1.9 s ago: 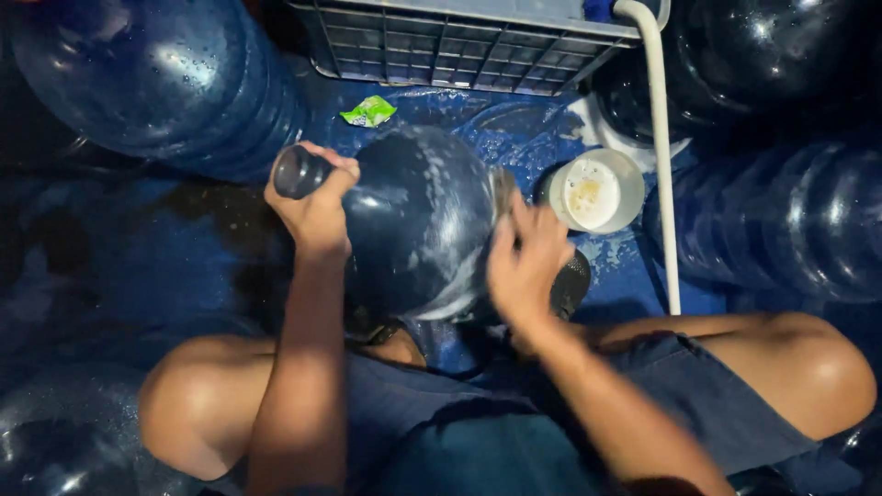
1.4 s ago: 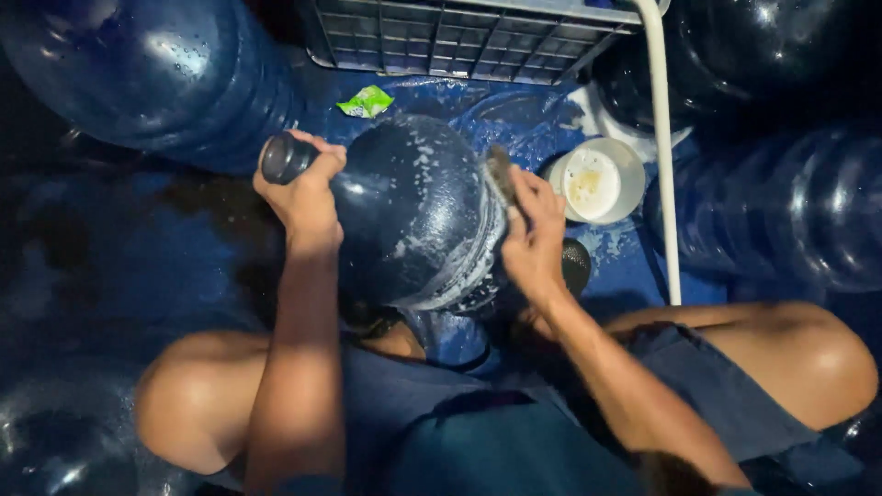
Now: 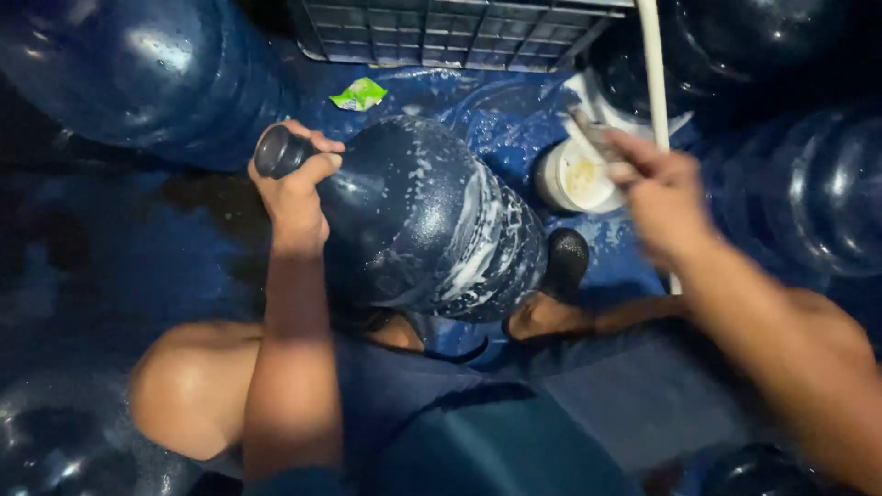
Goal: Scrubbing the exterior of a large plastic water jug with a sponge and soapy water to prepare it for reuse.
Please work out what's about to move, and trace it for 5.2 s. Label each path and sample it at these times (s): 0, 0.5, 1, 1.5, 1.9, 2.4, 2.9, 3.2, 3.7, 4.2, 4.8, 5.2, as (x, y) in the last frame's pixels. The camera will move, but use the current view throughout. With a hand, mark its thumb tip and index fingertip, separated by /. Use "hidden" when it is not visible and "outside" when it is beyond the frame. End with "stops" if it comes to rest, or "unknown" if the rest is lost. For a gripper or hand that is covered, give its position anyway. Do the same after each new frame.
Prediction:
large blue uncapped water jug: (425, 218) (417, 223) (410, 234) (412, 234) (408, 230) (414, 207) (416, 213) (414, 210) (418, 224) (413, 199) (418, 180) (419, 182)
brown scrubbing sponge: (590, 135) (481, 252) (495, 218) (493, 191) (493, 195) (493, 160) (500, 159) (484, 145) (488, 156) (498, 201) (445, 244) (397, 265)
left hand: (344, 164)/(310, 141) (343, 174)/(311, 153) (340, 186)/(312, 156) (335, 183)/(308, 151) (327, 177)/(300, 149) (339, 201)/(312, 159) (341, 208)/(319, 167) (350, 203)/(325, 164) (357, 223)/(337, 183) (333, 176)/(297, 147) (332, 151)/(299, 124) (333, 149)/(301, 125)
right hand: (609, 173)/(607, 136) (458, 291)/(476, 251) (508, 246)/(505, 209) (510, 214)/(503, 182) (511, 223)/(501, 190) (512, 193)/(507, 151) (520, 184)/(509, 149) (489, 160)/(483, 141) (500, 156)/(493, 163) (511, 239)/(507, 204) (468, 295)/(451, 241) (440, 300)/(417, 258)

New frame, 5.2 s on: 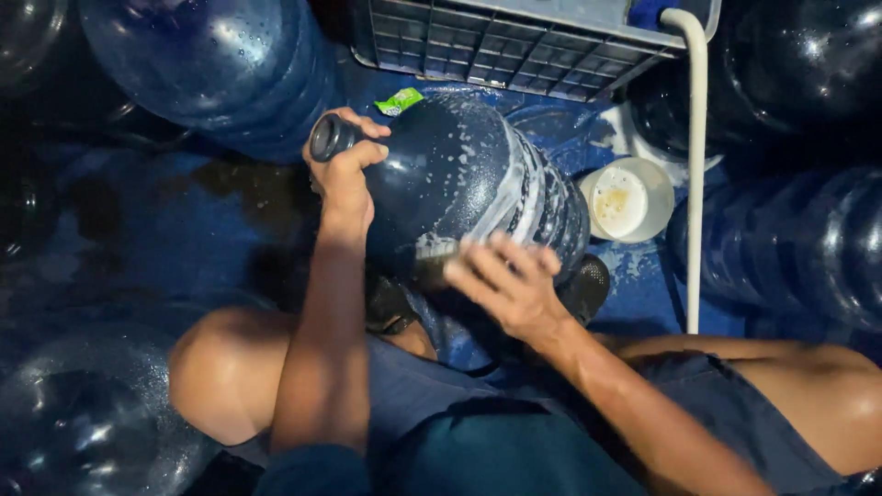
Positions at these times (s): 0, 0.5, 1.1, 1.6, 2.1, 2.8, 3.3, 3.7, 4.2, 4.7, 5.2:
large blue uncapped water jug: (462, 190) (457, 198) (454, 224) (457, 220) (463, 215) (458, 215) (454, 217) (453, 215) (460, 208) (441, 211) (443, 209)
brown scrubbing sponge: (438, 266) (455, 258) (506, 157) (456, 231) (463, 280) (478, 241) (548, 222) (538, 215) (510, 245) (520, 218) (539, 192)
left hand: (385, 153)/(358, 128) (403, 168)/(377, 138) (417, 191)/(398, 154) (407, 151)/(382, 128) (412, 187)/(384, 151) (386, 178)/(358, 140) (367, 182)/(342, 141) (367, 181)/(341, 143) (367, 167)/(337, 135) (342, 170)/(314, 136) (342, 167)/(315, 135)
right hand: (478, 302)/(457, 261) (507, 315)/(455, 242) (554, 196)/(514, 146) (494, 272)/(456, 238) (513, 325)/(457, 274) (504, 275)/(481, 237) (561, 261)/(553, 225) (549, 247)/(542, 213) (479, 273)/(506, 238) (528, 250)/(528, 211) (550, 231)/(551, 182)

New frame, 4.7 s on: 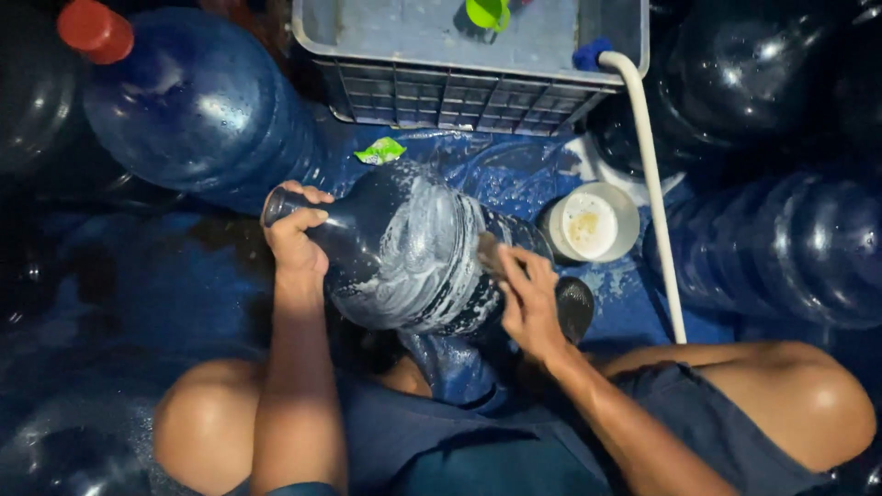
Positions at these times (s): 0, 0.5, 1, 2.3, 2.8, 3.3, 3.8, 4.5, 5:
large blue uncapped water jug: (420, 251) (423, 248) (427, 258) (433, 233) (426, 240) (426, 243) (422, 256) stops
brown scrubbing sponge: (492, 254) (511, 225) (480, 229) (506, 266) (499, 269) (525, 231) (496, 233) (498, 228) (491, 217)
left hand: (325, 221)/(298, 193) (325, 219)/(298, 193) (329, 227)/(306, 197) (326, 203)/(305, 185) (329, 215)/(300, 197) (330, 222)/(301, 195) (341, 239)/(319, 203) (346, 250)/(327, 211) (347, 242)/(330, 203)
right hand: (503, 282)/(497, 247) (525, 260)/(520, 216) (504, 258)/(488, 221) (489, 296)/(512, 258) (485, 299)/(499, 264) (530, 261)/(530, 227) (508, 254)/(501, 220) (513, 243)/(501, 211) (503, 243)/(498, 205)

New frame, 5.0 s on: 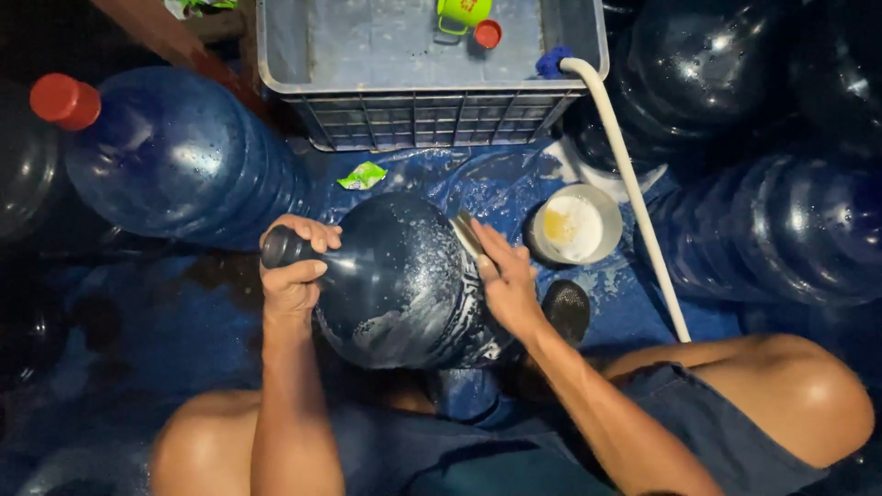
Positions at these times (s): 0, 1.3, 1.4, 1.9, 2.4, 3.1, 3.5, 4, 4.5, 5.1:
large blue uncapped water jug: (407, 282) (405, 285) (402, 278) (410, 258) (401, 262) (406, 261) (408, 261) (417, 259) (415, 265) (402, 267)
brown scrubbing sponge: (467, 236) (476, 232) (471, 229) (480, 288) (472, 279) (458, 258) (459, 275) (568, 225) (530, 207) (465, 208)
left hand: (324, 276)/(305, 240) (344, 273)/(322, 243) (336, 262)/(314, 234) (304, 241)/(277, 235) (281, 230)/(255, 240) (301, 225)/(276, 226) (301, 225)/(275, 227) (323, 219)/(292, 219) (314, 236)/(286, 234) (315, 239)/(292, 232)
right hand: (481, 260)/(473, 223) (478, 242)/(485, 226) (471, 249)/(479, 222) (472, 316)/(481, 280) (454, 308)/(469, 271) (471, 278)/(457, 249) (478, 297)/(453, 270) (577, 234)/(577, 237) (535, 222)/(535, 200) (477, 229)/(473, 203)

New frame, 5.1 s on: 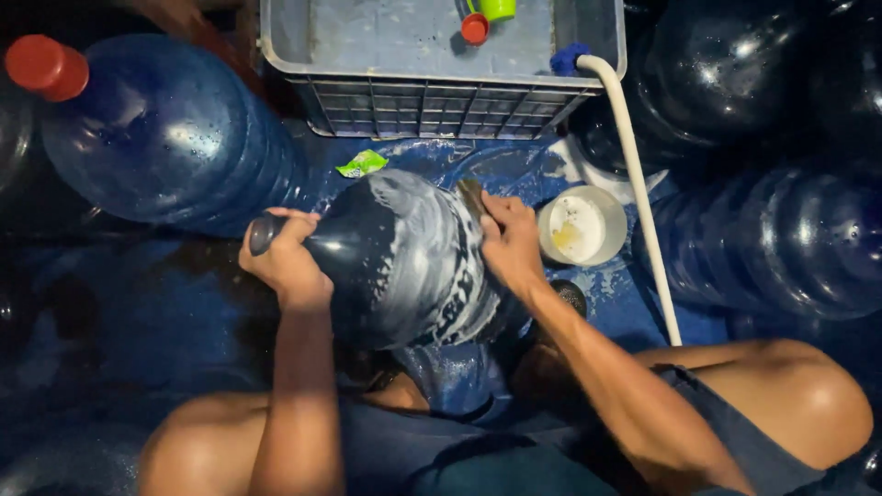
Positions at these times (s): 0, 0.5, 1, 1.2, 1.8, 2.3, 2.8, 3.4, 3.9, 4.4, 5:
large blue uncapped water jug: (407, 258) (408, 250) (406, 259) (405, 250) (404, 252) (419, 245) (414, 247) (406, 253) (405, 240) (410, 231) (406, 236)
brown scrubbing sponge: (473, 200) (470, 248) (499, 230) (462, 233) (508, 237) (513, 211) (493, 249) (483, 223) (470, 263) (513, 238) (459, 265)
left hand: (318, 224)/(294, 216) (295, 211)/(271, 209) (302, 223)/(277, 215) (304, 213)/(278, 210) (294, 206)/(269, 214) (344, 230)/(318, 215) (312, 233)/(283, 242) (315, 230)/(289, 223) (282, 212)/(254, 221) (314, 216)/(288, 221) (290, 214)/(248, 237)
right hand: (484, 221)/(481, 194) (493, 274)/(471, 244) (519, 254)/(505, 223) (492, 258)/(467, 230) (514, 276)/(511, 235) (520, 247)/(518, 208) (482, 280)/(493, 245) (505, 255)/(490, 219) (474, 307)/(473, 260) (517, 269)/(521, 231) (469, 268)/(456, 268)

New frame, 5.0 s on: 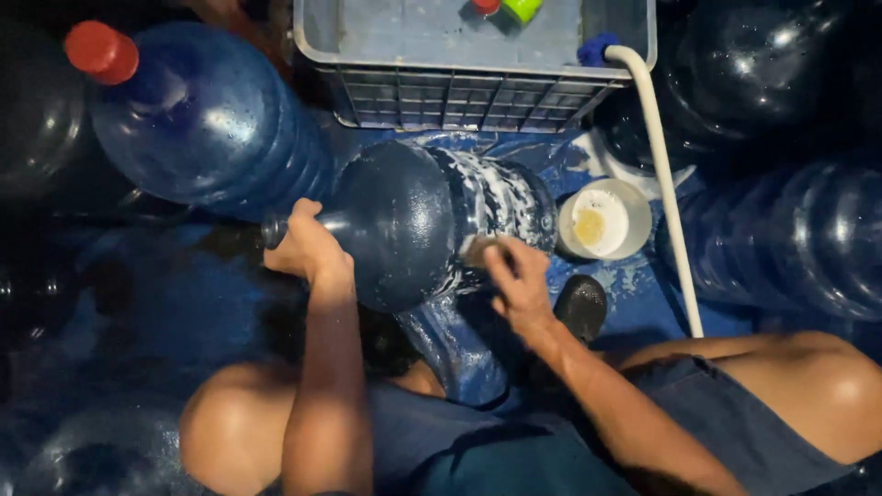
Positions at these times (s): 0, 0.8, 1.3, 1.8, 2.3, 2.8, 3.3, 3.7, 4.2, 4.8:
brown scrubbing sponge: (478, 252) (489, 278) (469, 251) (477, 226) (493, 261) (549, 222) (582, 222) (545, 208) (526, 190) (553, 222)
left hand: (313, 199)/(271, 221) (321, 202)/(277, 211) (320, 191)/(276, 209) (331, 204)/(303, 203) (338, 199)/(299, 201) (330, 203)/(301, 210) (309, 223)/(290, 224) (302, 215)/(293, 222) (302, 207)/(294, 215) (291, 208)/(280, 220)
right hand: (488, 254)/(475, 255) (459, 304)/(488, 273) (454, 279)/(468, 244) (468, 258)/(473, 214) (503, 286)/(489, 251) (549, 263)/(553, 206) (578, 233)/(584, 232) (537, 238)/(550, 209) (532, 215)/(533, 188) (551, 255)/(556, 211)

